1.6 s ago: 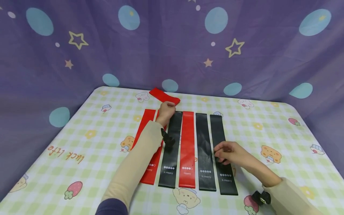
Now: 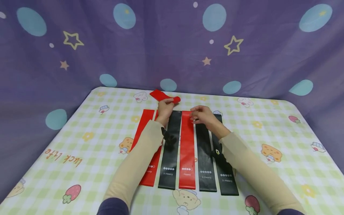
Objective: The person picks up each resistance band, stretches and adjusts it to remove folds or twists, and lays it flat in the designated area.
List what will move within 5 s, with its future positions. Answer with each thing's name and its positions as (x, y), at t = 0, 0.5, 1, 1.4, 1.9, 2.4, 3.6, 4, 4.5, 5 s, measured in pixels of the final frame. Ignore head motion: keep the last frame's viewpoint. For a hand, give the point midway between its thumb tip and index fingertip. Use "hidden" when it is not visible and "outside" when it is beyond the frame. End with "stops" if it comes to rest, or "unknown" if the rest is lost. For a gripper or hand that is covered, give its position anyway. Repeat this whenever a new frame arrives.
red resistance band: (164, 97) (165, 97) (171, 98) (172, 96) (175, 96) (176, 97) (190, 101) (195, 106) (204, 114) (217, 123)
left hand: (170, 101) (167, 100) (166, 99) (164, 98) (165, 96) (168, 96) (187, 111) (190, 118) (199, 131) (213, 147)
right hand: (187, 112) (178, 101) (173, 100) (172, 96) (172, 97) (174, 91) (188, 89) (193, 88) (201, 89) (212, 94)

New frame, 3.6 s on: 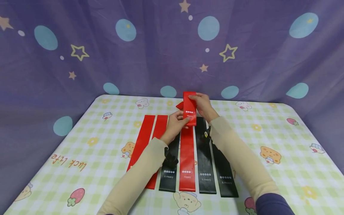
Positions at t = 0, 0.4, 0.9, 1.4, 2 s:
red resistance band: (189, 106) (193, 111) (202, 118) (215, 126) (226, 137)
left hand: (186, 115) (189, 123) (198, 135) (211, 150) (225, 164)
right hand: (187, 94) (191, 94) (200, 94) (210, 98) (219, 104)

